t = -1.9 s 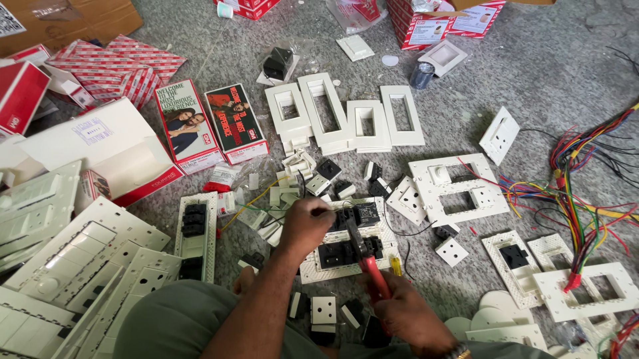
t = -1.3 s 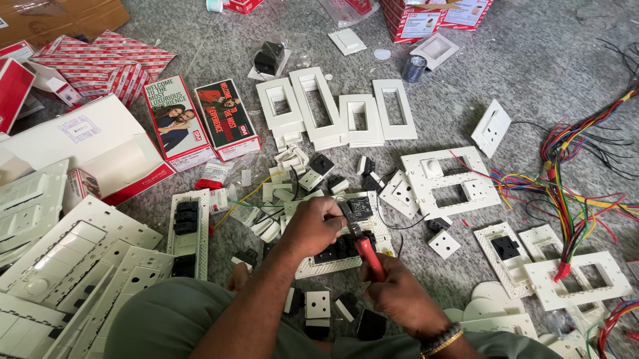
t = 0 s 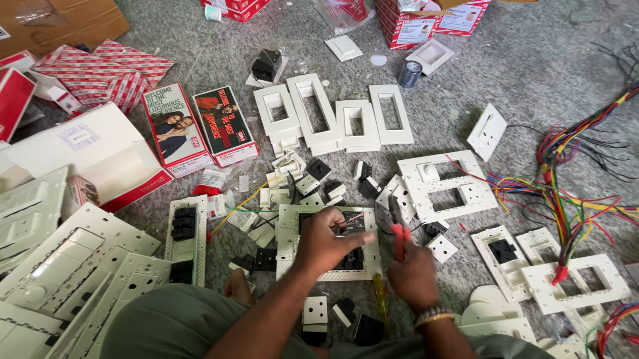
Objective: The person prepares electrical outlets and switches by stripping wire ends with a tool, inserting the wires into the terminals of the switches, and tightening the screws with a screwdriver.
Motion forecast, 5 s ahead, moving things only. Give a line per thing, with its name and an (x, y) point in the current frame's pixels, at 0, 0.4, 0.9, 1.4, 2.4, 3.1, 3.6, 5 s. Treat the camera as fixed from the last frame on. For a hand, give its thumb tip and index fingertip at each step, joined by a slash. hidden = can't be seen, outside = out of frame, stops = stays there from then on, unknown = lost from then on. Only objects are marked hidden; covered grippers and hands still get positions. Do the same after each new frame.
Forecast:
red-handled pliers: (399, 231) (416, 245) stops
short black wire: (349, 220) (361, 237) (361, 242) (358, 241) stops
left hand: (369, 236)/(343, 230) (355, 254)/(353, 258) (348, 252)/(345, 252) (344, 254)/(348, 249) (347, 248)/(344, 247) (335, 249)/(341, 245) stops
right hand: (397, 263)/(400, 258) (364, 257)/(365, 217) (369, 237)/(375, 263) (365, 238)/(361, 254) (361, 244)/(360, 239) (372, 228)/(370, 256) (364, 233)/(369, 245) (363, 230)/(370, 260)

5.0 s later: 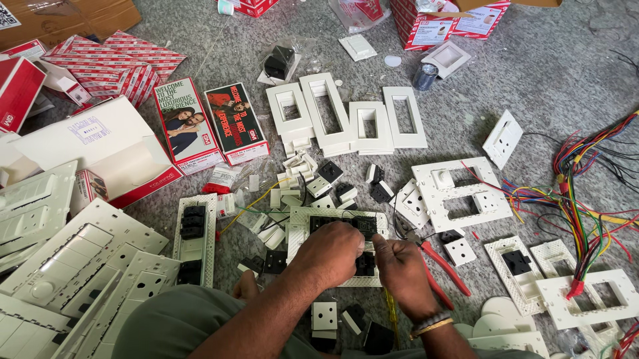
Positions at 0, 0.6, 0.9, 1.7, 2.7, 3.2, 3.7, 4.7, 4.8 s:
yellow screwdriver: (391, 307) (391, 307) (391, 307) (391, 307) (391, 307) (391, 307) (393, 256) (325, 211) (330, 208)
white switch plate with two rows of black switches: (337, 247) (337, 247) (337, 247) (355, 248) (363, 244) (360, 246) (355, 249) (346, 251) (346, 251)
short black wire: (369, 244) (373, 249) (356, 230) hidden hidden hidden (335, 241) (325, 258) (326, 258)
left hand: (348, 258)/(352, 256) (345, 256)/(351, 251) (336, 255)/(344, 243) (321, 252)/(327, 244) (327, 247)/(323, 241) (322, 244)/(325, 241) (342, 249)/(343, 248) (337, 219)/(338, 207) (339, 221)/(339, 211)
right hand: (376, 237)/(382, 268) (365, 251)/(365, 251) (393, 244)/(387, 242) (373, 270)/(374, 241) (356, 279)/(342, 241) (401, 276)/(411, 267) (395, 258)/(390, 253) (362, 218)/(359, 206) (364, 219)/(360, 206)

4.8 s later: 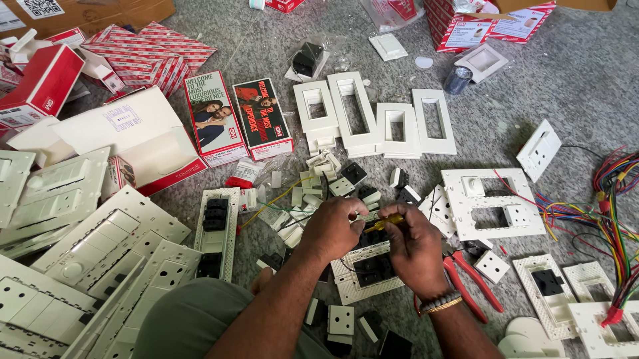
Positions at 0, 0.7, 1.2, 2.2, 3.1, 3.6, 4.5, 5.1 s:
yellow screwdriver: (385, 221) (379, 227) (388, 226) (388, 229) (392, 233) (392, 231) stops
left hand: (362, 225)/(363, 215) (370, 232)/(370, 219) (376, 237)/(376, 222) (350, 235)/(338, 217) (333, 250)/(334, 245) (332, 246)/(336, 242) (337, 244)/(342, 241) (344, 246)/(342, 241)
right hand: (390, 225)/(386, 212) (377, 233)/(369, 213) (386, 230)/(380, 206) (381, 233)/(377, 208) (379, 228)/(374, 206) (382, 227)/(378, 203) (384, 228)/(382, 199) (375, 227)/(376, 208)

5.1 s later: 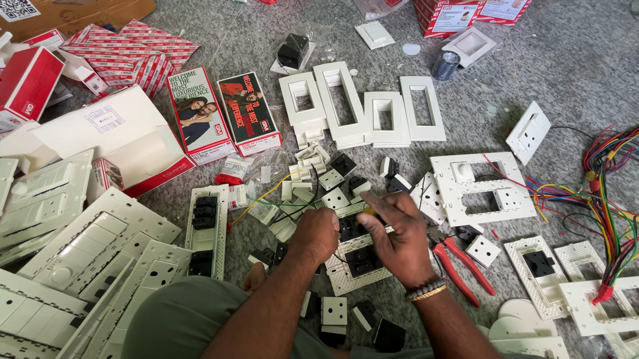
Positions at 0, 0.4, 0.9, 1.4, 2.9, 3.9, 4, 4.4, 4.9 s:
yellow screwdriver: (366, 210) (364, 214) (364, 216) (363, 217) (361, 216) (369, 214) (369, 214) (363, 216) (351, 217)
left hand: (336, 236)/(333, 231) (335, 235)/(333, 231) (334, 236)/(332, 231) (334, 236)/(333, 232) (329, 235)/(334, 231) (342, 244)/(334, 231) (342, 243)/(335, 230) (344, 242)/(334, 229) (353, 226)/(354, 211)
right hand: (363, 215)/(363, 196) (366, 218)/(362, 196) (365, 216)/(362, 200) (362, 218)/(361, 196) (359, 217)/(358, 199) (359, 216)/(371, 217) (362, 214)/(371, 210) (358, 220)/(366, 207) (352, 223)/(346, 201)

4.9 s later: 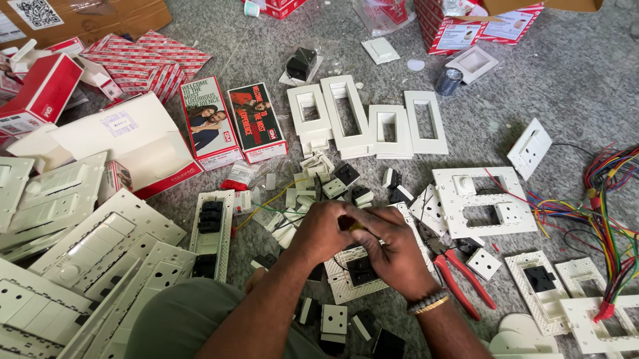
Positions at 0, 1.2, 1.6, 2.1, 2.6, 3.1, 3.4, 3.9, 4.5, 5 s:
yellow screwdriver: (355, 225) (364, 228) (364, 227) (360, 229) (360, 229) (362, 229) (362, 230) (359, 228) (365, 224) (358, 203)
white switch plate with two rows of black switches: (363, 255) (363, 255) (363, 255) (363, 255) (363, 255) (363, 255) (363, 255) (365, 252) (368, 248) (372, 245)
left hand: (357, 234)/(359, 220) (365, 241)/(357, 228) (368, 234)/(363, 225) (362, 245)/(353, 235) (369, 239)/(358, 229) (366, 239)/(359, 231) (351, 251)/(348, 211) (338, 248)/(326, 214) (333, 244)/(328, 211) (347, 238)/(334, 205)
right hand: (357, 231)/(351, 210) (356, 234)/(367, 229) (363, 232)/(370, 221) (359, 237)/(362, 222) (358, 240)/(363, 226) (363, 234)/(360, 218) (361, 229)/(375, 232) (365, 233)/(358, 214) (369, 224)/(376, 218) (417, 230)/(420, 216)

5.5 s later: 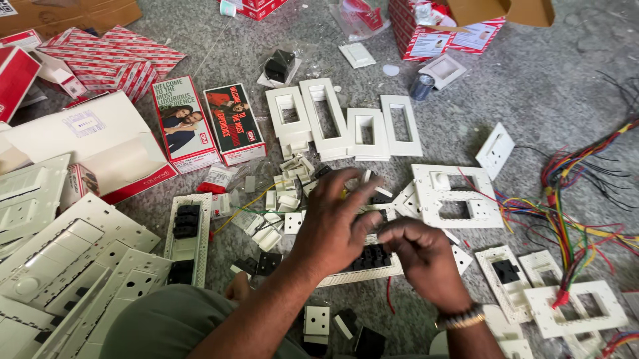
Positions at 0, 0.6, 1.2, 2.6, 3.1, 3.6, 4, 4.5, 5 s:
red-handled pliers: hidden hidden (424, 264) (398, 270) (420, 264) (456, 256) stops
thin black wire: (377, 230) (371, 268) (352, 230) (368, 239) (366, 242) (396, 259) (402, 256) (400, 249) (389, 250)
left hand: (371, 217)/(371, 189) (367, 274)/(359, 278) (355, 235)/(358, 236) (388, 254)/(365, 244) (383, 259)/(365, 250) (390, 266)/(390, 274) (339, 255)/(333, 256) (354, 249)/(352, 243) (322, 237)/(337, 230)
right hand: (395, 240)/(386, 238) (386, 269)/(384, 270) (424, 287)/(430, 292) (403, 329)/(387, 302) (412, 297)/(409, 278) (407, 273)/(402, 264) (457, 257)/(449, 261) (454, 259)/(445, 262) (439, 262)/(432, 270)

